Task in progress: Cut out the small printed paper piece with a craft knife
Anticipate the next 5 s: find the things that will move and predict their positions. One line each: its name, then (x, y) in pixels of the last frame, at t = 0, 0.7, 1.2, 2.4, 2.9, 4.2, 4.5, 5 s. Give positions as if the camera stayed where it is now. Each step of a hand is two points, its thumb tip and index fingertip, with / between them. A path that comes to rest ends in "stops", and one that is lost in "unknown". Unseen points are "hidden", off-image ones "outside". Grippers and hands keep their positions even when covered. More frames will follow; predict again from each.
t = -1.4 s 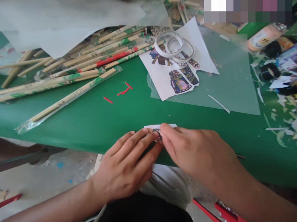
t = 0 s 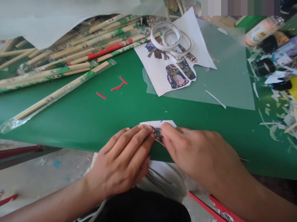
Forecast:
small printed paper piece: (157, 131) (160, 132) (161, 132) (164, 155) (193, 157) (167, 129) stops
slim craft knife: (161, 133) (164, 134) (167, 135) (196, 139) (228, 161) (187, 128) (184, 131) (174, 129)
long white paper offcut: hidden hidden hidden (189, 192) outside (179, 155) (168, 166) (168, 169)
left hand: (147, 154)/(153, 137) (148, 153)/(154, 137) (148, 153)/(155, 137) (153, 145)/(163, 149) (179, 172)/(182, 165) (162, 143)/(166, 137) (159, 148)/(169, 136) (159, 147)/(171, 133)
right hand: (172, 135)/(172, 142) (171, 136)/(174, 143) (176, 137)/(178, 145) (183, 144)/(181, 135) (199, 169)/(201, 183) (179, 130)/(185, 137) (180, 134)/(186, 140) (180, 130)/(188, 141)

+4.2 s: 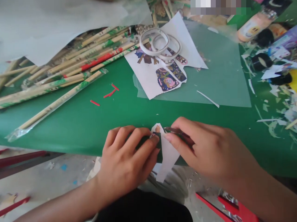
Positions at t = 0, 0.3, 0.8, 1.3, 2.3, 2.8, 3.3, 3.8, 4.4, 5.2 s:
small printed paper piece: (158, 133) (157, 134) (159, 134) (158, 134) (158, 131) (149, 130) (146, 129) (146, 129) (146, 128) (148, 130)
slim craft knife: (175, 131) (174, 134) (165, 132) (165, 132) (179, 132) (165, 133) (162, 136) (161, 136) (162, 135) (172, 137)
long white paper offcut: (168, 157) (158, 168) (158, 172) (157, 166) (188, 169) hidden hidden hidden hidden hidden
left hand: (153, 146)/(156, 141) (151, 151)/(159, 140) (151, 150)/(162, 136) (152, 150)/(162, 136) (145, 143)/(161, 132) (143, 151)/(157, 134) (147, 154)/(158, 140) (147, 154)/(158, 140) (148, 151)/(159, 137) (147, 152)/(160, 136)
right hand: (168, 133)/(175, 139) (169, 137)/(177, 142) (170, 133)/(179, 143) (171, 133)/(179, 143) (187, 134)/(199, 146) (171, 136)/(178, 146) (168, 136)/(174, 146) (169, 137)/(174, 145) (174, 139)/(176, 145) (181, 140)/(186, 149)

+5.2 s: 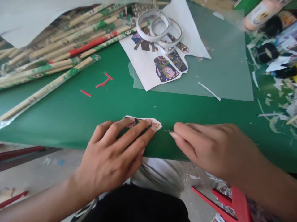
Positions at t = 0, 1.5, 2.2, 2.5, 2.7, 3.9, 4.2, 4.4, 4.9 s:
small printed paper piece: (144, 123) (148, 125) (145, 115) (144, 116) (143, 115) (141, 122) (142, 121) (141, 121) (136, 114)
slim craft knife: (170, 131) (160, 132) (157, 131) (156, 131) (156, 131) (161, 147) (162, 146) (163, 145) (160, 144)
left hand: (142, 147)/(156, 130) (143, 131)/(146, 130) (135, 130)/(151, 128) (135, 130)/(150, 128) (135, 131)/(151, 129) (136, 138)/(150, 125) (135, 137)/(151, 125) (135, 137)/(151, 126) (133, 133)/(146, 117)
right hand: (179, 134)/(184, 144) (164, 134)/(153, 125) (164, 131)/(173, 141) (163, 131)/(170, 140) (163, 131)/(170, 140) (161, 146)/(158, 129) (162, 146)/(158, 128) (165, 141)/(159, 129) (162, 141)/(156, 130)

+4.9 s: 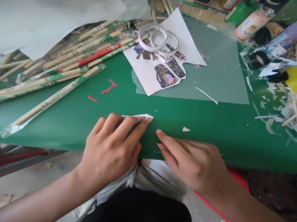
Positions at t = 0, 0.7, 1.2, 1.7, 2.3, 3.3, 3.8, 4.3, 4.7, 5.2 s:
small printed paper piece: (139, 118) (139, 125) (140, 126) (141, 126) (146, 122) (152, 121) (152, 121) (141, 116) (138, 117) (136, 117)
slim craft knife: (162, 145) (159, 129) (159, 129) (159, 129) (161, 132) (156, 130) (155, 130) (166, 145) (152, 149) (153, 146)
left hand: (137, 135)/(149, 120) (137, 144)/(150, 130) (138, 144)/(151, 131) (137, 142)/(151, 130) (138, 133)/(151, 134) (134, 126)/(151, 140) (132, 127)/(152, 142) (131, 132)/(144, 131) (129, 137)/(145, 132) (126, 139)/(144, 130)
right hand: (164, 143)/(158, 132) (165, 131)/(173, 143) (168, 132)/(174, 145) (174, 134)/(175, 140) (169, 130)/(179, 139) (159, 131)/(161, 135) (167, 132)/(164, 136) (164, 142)/(159, 135) (153, 148)/(148, 130) (154, 145)/(149, 130)

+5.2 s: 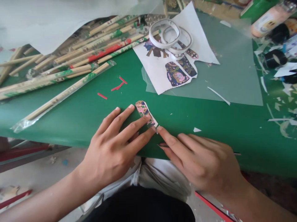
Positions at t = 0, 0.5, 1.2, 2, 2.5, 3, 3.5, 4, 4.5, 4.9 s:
small printed paper piece: (146, 115) (150, 113) (153, 111) (142, 117) (142, 118) (142, 116) (143, 117) stops
slim craft knife: (163, 145) (169, 142) (169, 138) (165, 127) (163, 127) (162, 128) (165, 129) (166, 135) (163, 129) (160, 128)
left hand: (135, 137)/(154, 129) (135, 136)/(153, 132) (137, 134)/(157, 129) (146, 143)/(156, 129) (147, 143)/(157, 129) (149, 137)/(156, 124) (145, 137)/(157, 125) (141, 141)/(152, 131) stops
right hand: (164, 144)/(158, 129) (165, 141)/(160, 126) (171, 136)/(157, 126) (174, 131)/(178, 144) (171, 132)/(175, 144) (174, 135)/(171, 141) (178, 139)/(175, 144) (172, 135)/(161, 121) (173, 131)/(176, 144) (168, 131)/(173, 143)

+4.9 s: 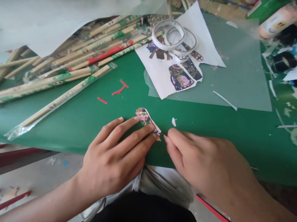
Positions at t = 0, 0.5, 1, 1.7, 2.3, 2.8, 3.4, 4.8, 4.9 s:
small printed paper piece: (148, 122) (147, 123) (147, 122) (156, 125) (157, 126) (157, 125) (153, 123) (149, 122) (149, 122)
slim craft knife: (164, 135) (163, 136) (164, 137) (165, 138) (163, 139) (166, 138) (170, 156) (161, 142) (161, 142)
right hand: (173, 139)/(178, 151) (172, 140)/(179, 154) (181, 145)/(177, 154) (173, 137)/(180, 147) (172, 137)/(180, 147) (181, 135)/(182, 144) (177, 154)/(165, 144) (172, 144)/(179, 154) (172, 143)/(179, 154)

